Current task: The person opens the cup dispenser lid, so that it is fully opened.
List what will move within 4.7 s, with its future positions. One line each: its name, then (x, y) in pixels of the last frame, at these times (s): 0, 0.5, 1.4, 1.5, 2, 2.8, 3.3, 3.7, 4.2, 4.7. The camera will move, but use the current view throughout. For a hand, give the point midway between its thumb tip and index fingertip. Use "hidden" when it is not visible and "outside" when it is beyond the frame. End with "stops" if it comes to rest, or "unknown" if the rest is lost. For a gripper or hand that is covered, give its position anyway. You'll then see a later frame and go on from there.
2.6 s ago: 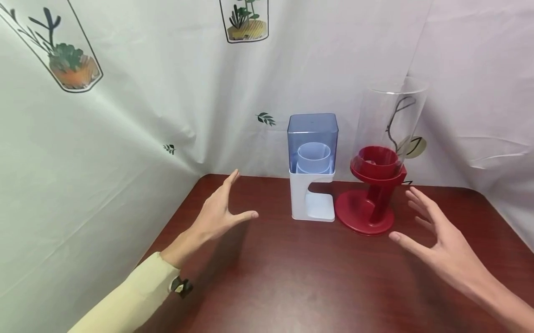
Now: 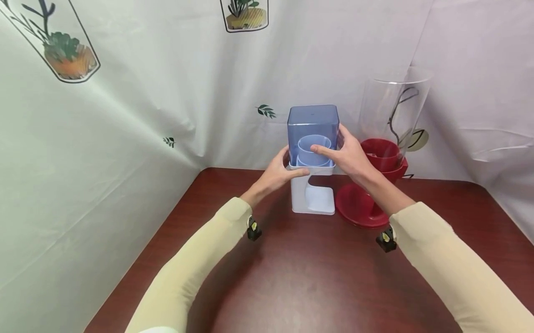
translucent blue dispenser lid: (313, 135) (313, 135) (313, 135) (313, 135) (312, 135) (311, 136) (309, 139) (309, 141) (309, 148) (311, 157)
white cup dispenser base: (312, 176) (312, 175) (312, 175) (312, 174) (312, 175) (311, 176) (309, 179) (308, 182) (309, 190) (310, 199)
left hand: (301, 155) (301, 157) (300, 157) (299, 156) (299, 157) (299, 159) (298, 163) (297, 166) (298, 173) (297, 182)

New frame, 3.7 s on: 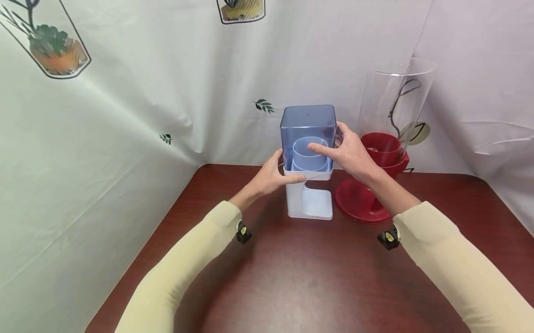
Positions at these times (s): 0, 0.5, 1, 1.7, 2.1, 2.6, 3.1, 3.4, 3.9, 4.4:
translucent blue dispenser lid: (308, 137) (309, 144) (310, 153) (312, 169) (315, 174) stops
white cup dispenser base: (308, 179) (308, 186) (309, 196) (311, 214) (314, 220) stops
left hand: (296, 162) (297, 169) (296, 179) (297, 198) stops
right hand: (319, 133) (319, 141) (321, 151) (323, 170) (325, 174) (327, 165) (325, 153) stops

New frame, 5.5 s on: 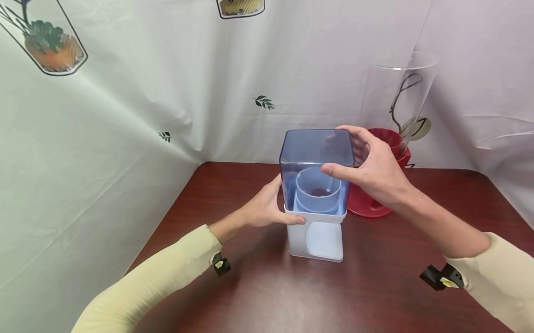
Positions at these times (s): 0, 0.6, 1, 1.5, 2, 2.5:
translucent blue dispenser lid: (316, 170) (317, 168) (319, 169) (317, 170) (319, 168) (323, 161)
right hand: (327, 147) (328, 144) (329, 146) (327, 148) (331, 142) (336, 135)

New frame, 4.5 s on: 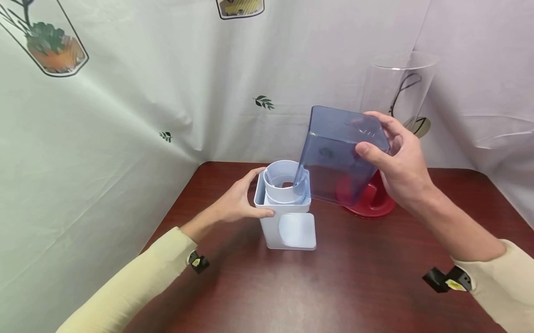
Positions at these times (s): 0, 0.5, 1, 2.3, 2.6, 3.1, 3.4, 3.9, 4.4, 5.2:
translucent blue dispenser lid: (342, 154) (335, 166) (319, 182) (308, 183) (306, 180) (305, 177) (304, 175) (304, 171) stops
white cup dispenser base: (285, 206) (268, 197) (258, 191) (250, 188) (247, 188) (244, 187) (242, 185) stops
left hand: (268, 192) (250, 183) (240, 177) (232, 176) (230, 176) (227, 174) (225, 172) stops
right hand: (358, 128) (348, 145) (331, 165) (317, 169) (315, 168) (314, 164) stops

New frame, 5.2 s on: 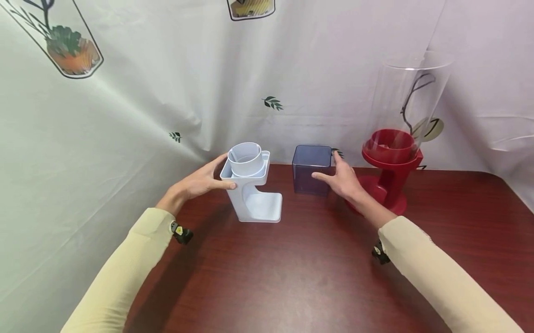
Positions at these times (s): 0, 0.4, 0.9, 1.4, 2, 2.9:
left hand: (231, 169) (230, 168) (227, 167) (217, 148) (215, 103) (295, 79)
right hand: (324, 162) (331, 165) (350, 178) (382, 188) (419, 190) (429, 180)

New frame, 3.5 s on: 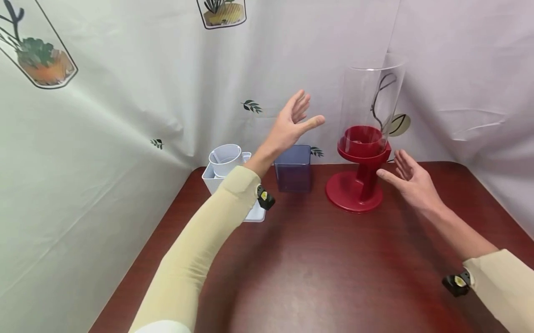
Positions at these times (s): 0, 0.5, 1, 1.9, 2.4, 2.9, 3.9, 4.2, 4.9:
red cup dispenser with clear tube: (366, 137) (366, 137) (366, 137) (365, 138) (364, 140) (359, 148) (340, 166) (334, 170) (326, 178)
left hand: (310, 100) (329, 108) (346, 110) (357, 119) (355, 122) (349, 129) (331, 149) (325, 157) (316, 170)
right hand: (392, 159) (389, 142) (383, 138) (371, 145) (369, 151) (366, 159) (347, 179) (341, 185) (334, 197)

